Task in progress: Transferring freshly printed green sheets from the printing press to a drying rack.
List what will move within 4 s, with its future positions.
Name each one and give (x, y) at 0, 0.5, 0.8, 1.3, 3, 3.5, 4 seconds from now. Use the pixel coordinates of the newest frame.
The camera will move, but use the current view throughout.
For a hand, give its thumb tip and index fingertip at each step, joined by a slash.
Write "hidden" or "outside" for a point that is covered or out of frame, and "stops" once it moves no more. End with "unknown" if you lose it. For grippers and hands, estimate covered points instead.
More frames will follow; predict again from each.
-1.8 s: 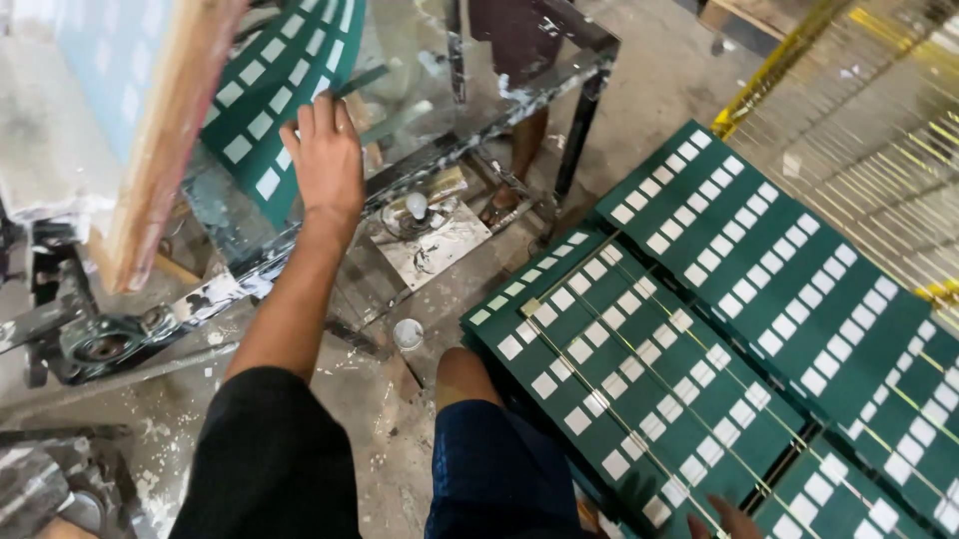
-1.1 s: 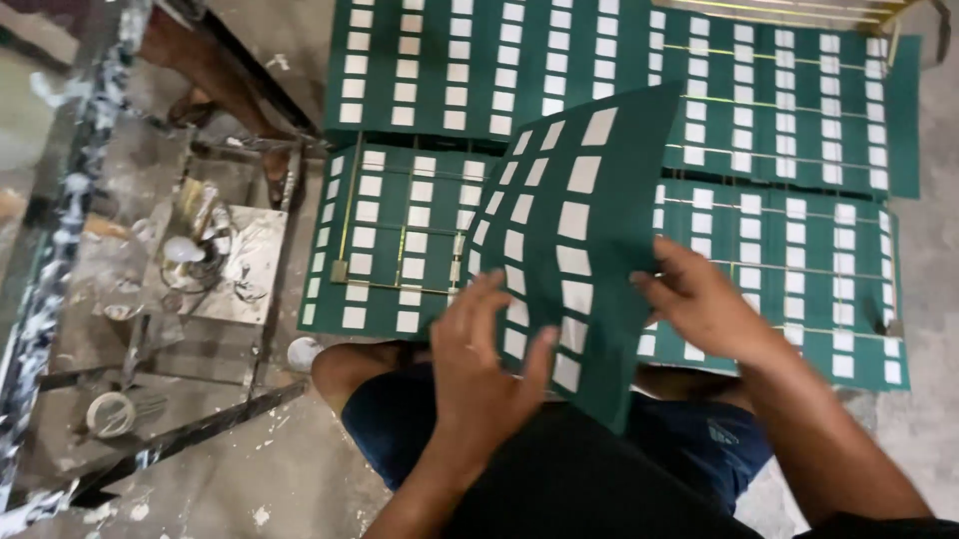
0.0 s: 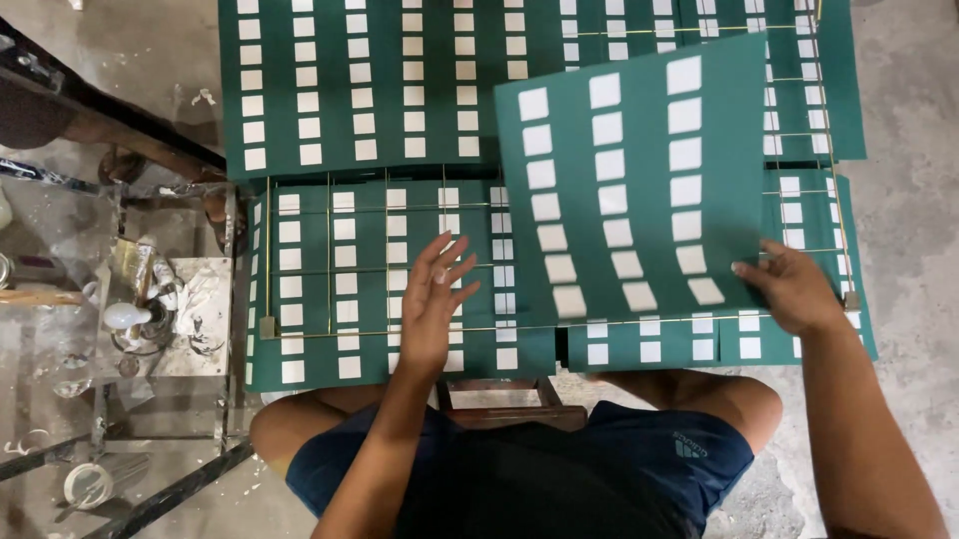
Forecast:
green sheet with white squares: (622, 192) (652, 97) (649, 74) (645, 62) (632, 86) stops
left hand: (444, 269)/(450, 238) (359, 429)/(367, 411) (352, 449)/(358, 434) (354, 437)/(359, 421) (368, 454)/(373, 447) (390, 453)/(383, 442) (209, 415)/(131, 415)
right hand: (736, 267)/(733, 245) (755, 153)/(763, 137) (762, 129)/(769, 117) (752, 143)/(761, 130) unknown

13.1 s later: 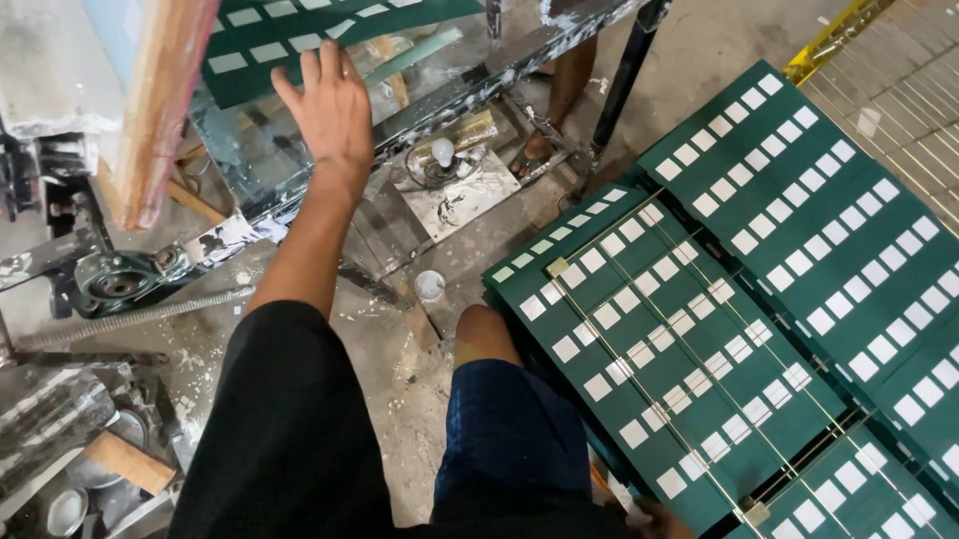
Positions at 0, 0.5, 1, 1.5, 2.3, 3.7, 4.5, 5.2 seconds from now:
green sheet with white squares: (315, 27) (564, 207) (802, 429) (675, 368) (631, 318) (610, 313) stops
left hand: (343, 84)/(335, 52) (550, 351)/(563, 335) (602, 364)/(586, 304) (543, 295)/(554, 287) (552, 409)/(551, 403) (538, 399)/(535, 400) stops
right hand: (640, 508)/(649, 492) (647, 371)/(655, 331) (863, 522)/(863, 475) (717, 451)/(719, 455) (681, 377)/(682, 379) (649, 488)/(640, 480) (625, 506)/(614, 516) (630, 502)/(622, 519)

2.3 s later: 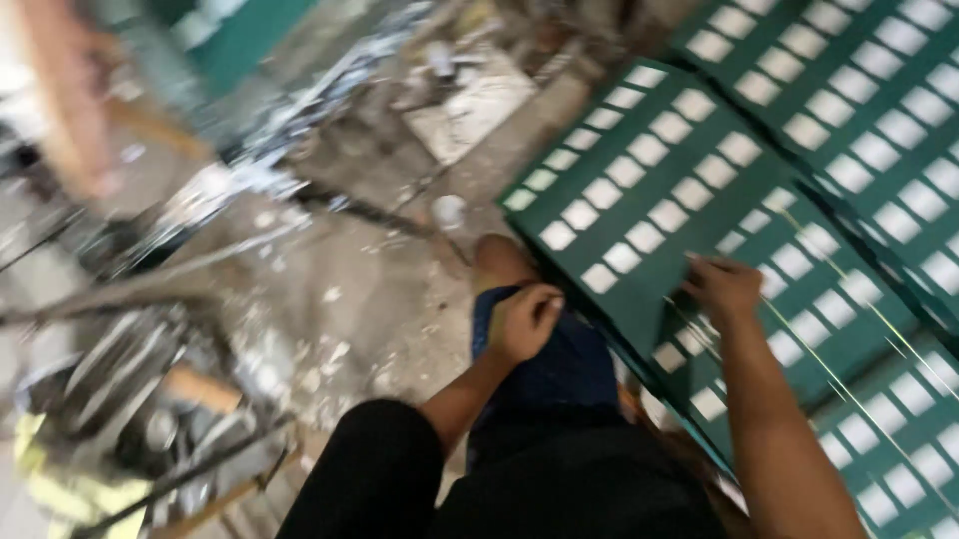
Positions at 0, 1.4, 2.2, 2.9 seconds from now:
green sheet with white squares: (641, 192) (617, 189) stops
right hand: (698, 254)/(699, 256) (664, 366)/(655, 359) (641, 384)/(630, 393) (645, 380)/(638, 395)

